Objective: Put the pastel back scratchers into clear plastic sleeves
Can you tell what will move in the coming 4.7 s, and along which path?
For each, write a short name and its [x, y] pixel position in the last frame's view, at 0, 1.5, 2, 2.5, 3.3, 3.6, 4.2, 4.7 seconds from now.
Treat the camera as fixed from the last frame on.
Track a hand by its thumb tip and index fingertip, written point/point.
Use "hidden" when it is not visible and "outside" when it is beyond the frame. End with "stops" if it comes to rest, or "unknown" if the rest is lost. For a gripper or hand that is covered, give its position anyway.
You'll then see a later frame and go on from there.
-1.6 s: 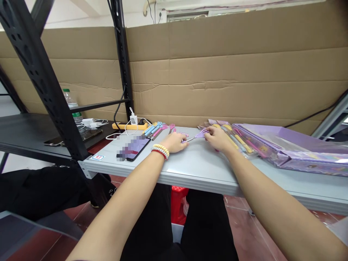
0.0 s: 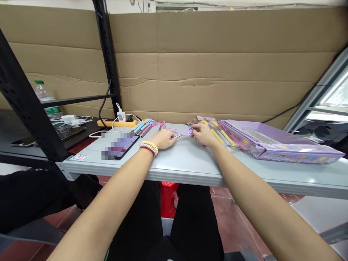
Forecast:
purple back scratcher: [177, 136] [165, 123] [165, 121] [163, 120] [173, 131] [178, 130] [185, 135] [182, 127]
clear plastic sleeve: hidden hidden [279, 118] [190, 101] [178, 130] [176, 125] [167, 121] [157, 116]
left hand: [176, 140]/[173, 143] [167, 126]/[163, 128] [165, 123]/[163, 127] [166, 121]/[164, 128] [179, 129]/[176, 136] [179, 124]/[175, 136] [164, 113]/[166, 114] [153, 111]/[155, 110]
right hand: [193, 133]/[188, 133] [257, 131]/[270, 141] [282, 121]/[284, 125] [188, 111]/[194, 114] [179, 128]/[176, 126] [180, 119]/[180, 124] [177, 120]/[178, 125] [177, 126]/[172, 126]

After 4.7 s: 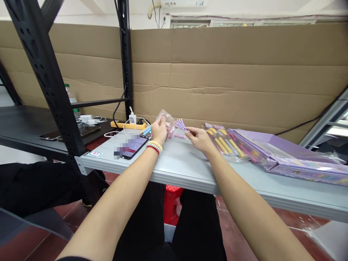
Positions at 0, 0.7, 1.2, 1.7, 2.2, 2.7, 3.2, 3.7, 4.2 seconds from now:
purple back scratcher: [190, 133] [187, 134] [187, 133] [181, 132] [181, 130] [179, 131] [169, 127] [164, 125] [166, 123]
clear plastic sleeve: [167, 121] [169, 121] [174, 125] [168, 122] [160, 111] [162, 114] [156, 122] [156, 121] [161, 118]
left hand: [164, 116]/[165, 115] [173, 119]/[172, 121] [185, 130]/[181, 131] [177, 122]/[176, 124] [186, 132]/[181, 133] [181, 125]/[179, 127] [168, 120]/[164, 125] [169, 121]/[168, 124] [176, 125]/[175, 128]
right hand: [185, 132]/[181, 131] [183, 133]/[182, 134] [182, 132]/[187, 125] [182, 132]/[184, 137] [181, 133]/[182, 137] [180, 139]/[182, 132] [182, 134]/[185, 130] [182, 135]/[182, 131] [180, 138]/[183, 138]

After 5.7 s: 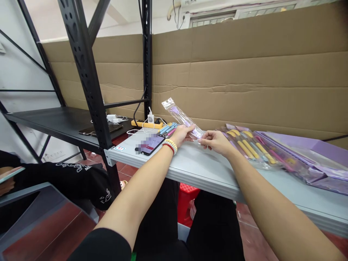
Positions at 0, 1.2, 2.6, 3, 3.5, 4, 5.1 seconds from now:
purple back scratcher: [186, 123] [190, 123] [183, 121] [190, 122] [193, 131] [199, 128] [191, 119]
clear plastic sleeve: [182, 119] [189, 118] [180, 116] [188, 116] [191, 127] [200, 124] [193, 113]
left hand: [197, 124]/[195, 130] [201, 129]/[198, 133] [197, 132]/[195, 132] [205, 136]/[200, 136] [206, 145]/[202, 140] [207, 145]/[206, 141] [190, 136]/[189, 130]
right hand: [196, 141]/[203, 141] [195, 146]/[197, 139] [201, 143]/[202, 141] [199, 141]/[203, 143] [199, 145]/[206, 146] [198, 147]/[199, 141] [203, 142]/[203, 139]

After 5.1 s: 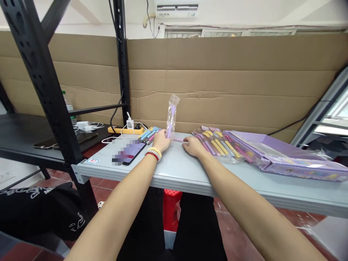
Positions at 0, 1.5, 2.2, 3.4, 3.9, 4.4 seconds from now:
purple back scratcher: [171, 124] [178, 122] [175, 123] [182, 134] stops
clear plastic sleeve: [172, 118] [180, 116] [177, 117] [187, 132] stops
small purple label card: hidden [181, 137] [189, 126] [210, 130] stops
right hand: [184, 144]/[183, 142] [181, 140]/[182, 134] [190, 128]/[194, 125] [206, 133]/[207, 133] [210, 132]/[213, 133] unknown

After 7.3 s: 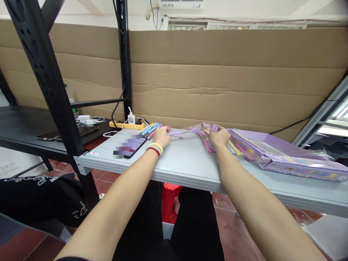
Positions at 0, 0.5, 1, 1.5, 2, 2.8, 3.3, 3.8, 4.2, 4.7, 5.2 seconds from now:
purple back scratcher: [182, 132] [183, 130] [182, 129] [183, 130] [183, 129] [185, 130] [188, 132] [197, 124] [190, 128] [171, 123] [170, 121]
clear plastic sleeve: [187, 130] [188, 129] [188, 128] [188, 129] [188, 128] [190, 129] [193, 130] [203, 122] [192, 125] [169, 119] [168, 119]
small purple label card: [214, 128] [213, 128] [209, 127] [208, 127] [205, 127] [209, 128] [212, 127] [224, 114] [203, 108] [162, 101] [162, 104]
left hand: [168, 136]/[170, 132] [169, 134]/[172, 130] [169, 133]/[171, 129] [170, 133]/[172, 129] [170, 132]/[172, 129] [172, 133]/[174, 129] [174, 135]/[175, 133] [178, 136]/[177, 132] [183, 147]/[181, 143] [184, 137]/[178, 136] [185, 136]/[178, 136]
right hand: [213, 132]/[213, 130] [213, 131]/[215, 130] [208, 129]/[208, 129] [208, 129]/[211, 130] [207, 129]/[206, 128] [208, 128]/[207, 129] [210, 127]/[211, 127] [187, 129]/[186, 129] [180, 136]/[183, 136] [178, 137]/[182, 133] [174, 143]/[181, 143]

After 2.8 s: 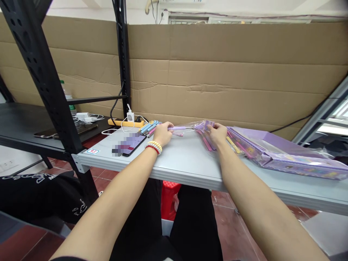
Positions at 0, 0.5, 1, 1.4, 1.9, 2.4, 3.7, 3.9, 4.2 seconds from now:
purple back scratcher: [184, 128] [187, 129] [197, 122] [190, 126] [170, 120] [169, 119] [231, 139] stops
clear plastic sleeve: [190, 127] [193, 128] [203, 120] [192, 122] [168, 117] [168, 116] [229, 136] stops
small purple label card: [209, 125] [212, 125] [225, 112] [203, 105] [162, 98] [161, 101] [221, 123] [218, 123] [218, 122]
left hand: [171, 131]/[173, 127] [173, 133]/[175, 130] [178, 134]/[177, 130] [183, 145]/[180, 141] [184, 135]/[178, 133] [184, 134]/[177, 134] [177, 138]/[176, 141] stops
right hand: [208, 125]/[207, 127] [210, 125]/[211, 125] [186, 126]/[186, 127] [180, 134]/[182, 134] [178, 134]/[182, 130] [173, 141]/[181, 141] [228, 143]/[235, 144] [230, 142]/[235, 143] [227, 135]/[233, 138]

